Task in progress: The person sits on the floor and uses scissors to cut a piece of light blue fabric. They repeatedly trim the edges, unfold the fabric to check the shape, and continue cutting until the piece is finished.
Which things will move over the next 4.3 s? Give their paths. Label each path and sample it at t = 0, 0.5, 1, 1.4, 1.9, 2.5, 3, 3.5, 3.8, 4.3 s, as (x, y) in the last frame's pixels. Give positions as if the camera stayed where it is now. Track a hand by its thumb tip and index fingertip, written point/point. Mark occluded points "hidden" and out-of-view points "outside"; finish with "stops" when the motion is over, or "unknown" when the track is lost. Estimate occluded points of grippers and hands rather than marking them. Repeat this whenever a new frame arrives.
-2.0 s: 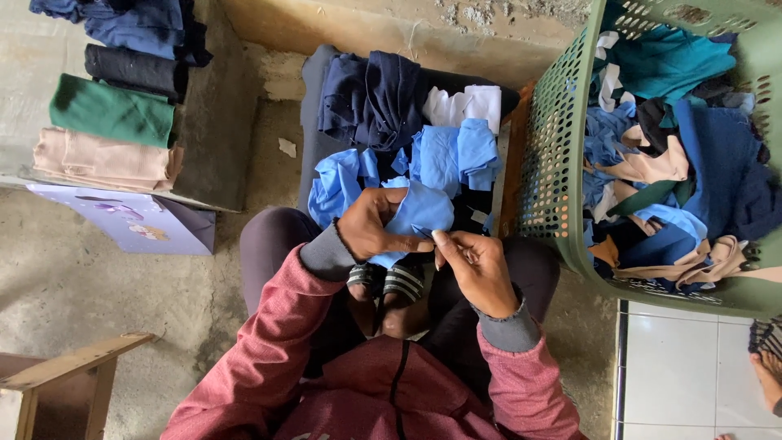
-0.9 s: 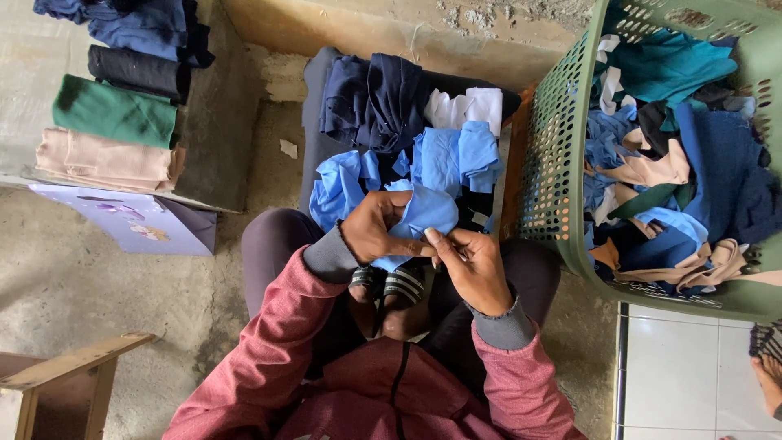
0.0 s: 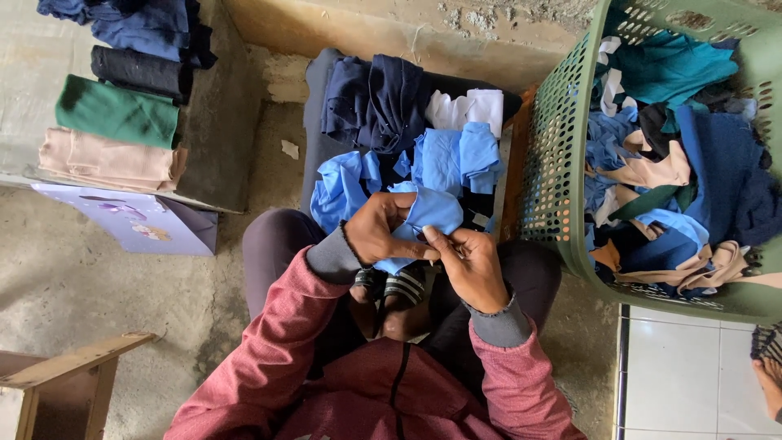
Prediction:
light blue fabric piece: (426, 218) (427, 217) (428, 216) (425, 217) (408, 224) (411, 225) (415, 237) (411, 239) (410, 227) (420, 226)
small scissors: (445, 244) (449, 248) (447, 245) (464, 248) (452, 230) (457, 203) (477, 212) (483, 215) (475, 220) (528, 213)
left hand: (440, 255)/(451, 214) (441, 257)/(449, 219) (441, 257)/(452, 215) (437, 252)/(447, 186) (408, 194)/(405, 176) (418, 294)/(414, 279) (418, 222)/(387, 160) (423, 204)/(410, 222) (425, 205)/(407, 223) (396, 247)/(391, 227)
right hand: (433, 233)/(434, 261) (432, 237)/(430, 261) (429, 233)/(427, 255) (448, 229)/(440, 249) (402, 230)/(423, 249) (438, 211)/(452, 214) (447, 215)/(472, 228) (439, 209)/(471, 231) (416, 230)/(466, 229) (467, 199)/(506, 227)

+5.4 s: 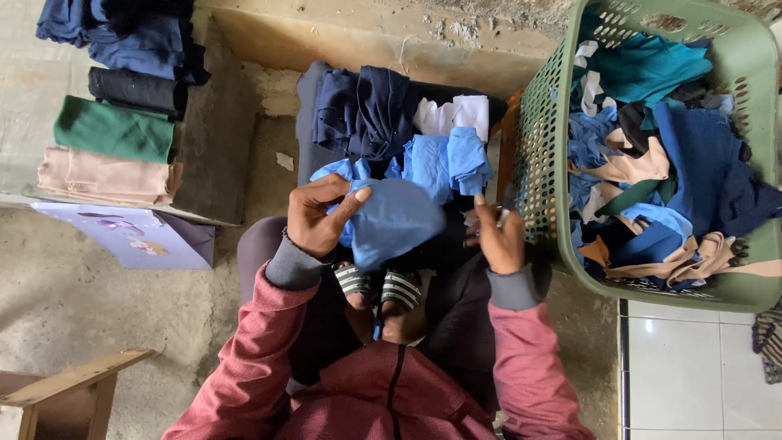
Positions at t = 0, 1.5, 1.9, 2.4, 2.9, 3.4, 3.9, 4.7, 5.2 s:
light blue fabric piece: (393, 220) (384, 242) (386, 240) (389, 243) (390, 238) (402, 216) (439, 221) (534, 198) (565, 201)
small scissors: (499, 214) hidden hidden hidden hidden hidden hidden (460, 233) (460, 233)
crumpled light blue fabric: (341, 175) (341, 175) (341, 175) (341, 175) (361, 190) (347, 175) (343, 182) (383, 199) (371, 197)
left hand: (364, 193)/(364, 194) (398, 213)/(399, 209) (380, 204)/(389, 218) (397, 208)/(403, 213) (384, 181)/(385, 193) (293, 111)/(306, 124) (255, 106)/(267, 116) (372, 180)/(376, 171) (335, 189)/(334, 150)
right hand: (477, 193)/(474, 221) (401, 214)/(397, 208) (399, 214)/(399, 204) (403, 217)/(401, 213) (409, 222)/(408, 221) (460, 250)/(466, 249) (546, 235)/(549, 235) (706, 237)/(696, 246) (755, 225)/(738, 224)

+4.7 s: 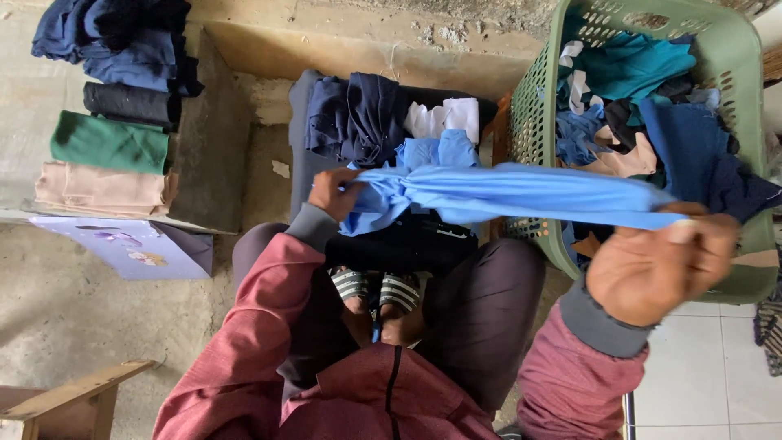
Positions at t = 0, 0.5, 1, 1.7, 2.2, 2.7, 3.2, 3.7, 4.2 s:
light blue fabric piece: (519, 196) (544, 196) (521, 182) (462, 165) (419, 207) (436, 226) (428, 251) (412, 241) (399, 233)
crumpled light blue fabric: (371, 202) (361, 201) (327, 198) stops
left hand: (363, 184)/(366, 175) (327, 195)/(324, 157) (394, 200)/(395, 192) (317, 150)/(322, 146) (356, 163)/(325, 159) (379, 247)/(355, 243) (449, 222)/(450, 222) (429, 220)/(427, 220) (414, 181)/(413, 181)
right hand: (681, 226)/(674, 235) (722, 212)/(708, 211) (686, 173)/(687, 166) (629, 174)/(627, 178) (550, 170)/(552, 172) (509, 190)/(516, 188) (442, 217)/(451, 201) (424, 235)/(434, 233) (425, 250)/(442, 267)

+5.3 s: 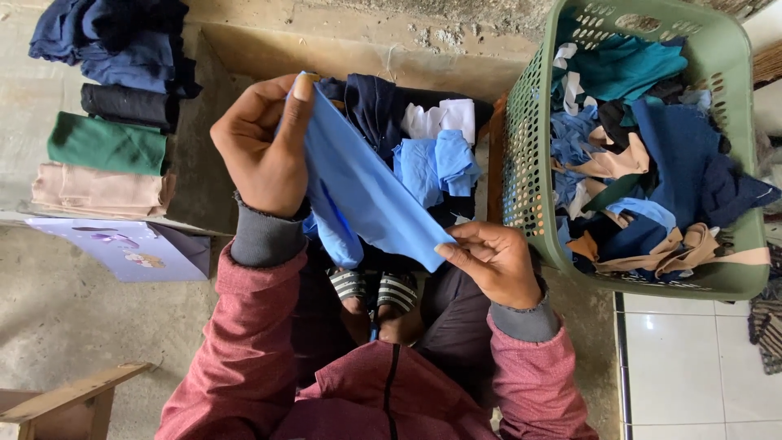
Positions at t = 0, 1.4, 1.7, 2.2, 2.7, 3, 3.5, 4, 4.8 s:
light blue fabric piece: (364, 189) (400, 240) (392, 227) (394, 218) (401, 247) (400, 248) (399, 245) (395, 238) (400, 251)
left hand: (306, 83)/(309, 81) (437, 201)/(441, 194) (423, 158)/(425, 158) (370, 139)/(385, 145) (425, 235)/(423, 217) (413, 240)/(405, 240) (403, 217)/(408, 214) (411, 219)/(405, 225) (419, 232)/(420, 218)
right hand: (441, 253)/(442, 239) (413, 229)/(435, 206) (400, 256)/(404, 242) (448, 234)/(454, 225) (444, 226)/(447, 215) (438, 234)/(439, 226) (441, 234)/(433, 223) (411, 239)/(417, 224) (462, 215)/(444, 217)

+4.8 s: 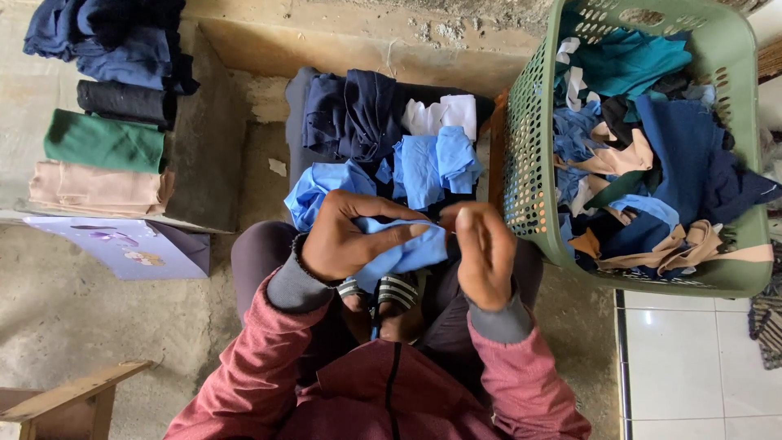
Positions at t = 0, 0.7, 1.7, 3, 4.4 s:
light blue fabric piece: (403, 248) (386, 250) (390, 264) stops
small scissors: hidden (436, 227) (445, 265) (444, 267) (450, 270)
left hand: (422, 229)/(423, 215) (409, 233)/(410, 227) (417, 265)/(418, 261) stops
right hand: (465, 211)/(447, 213) (437, 230)/(441, 225) (454, 274)/(440, 254) (451, 272)/(439, 258) (461, 280)/(450, 259)

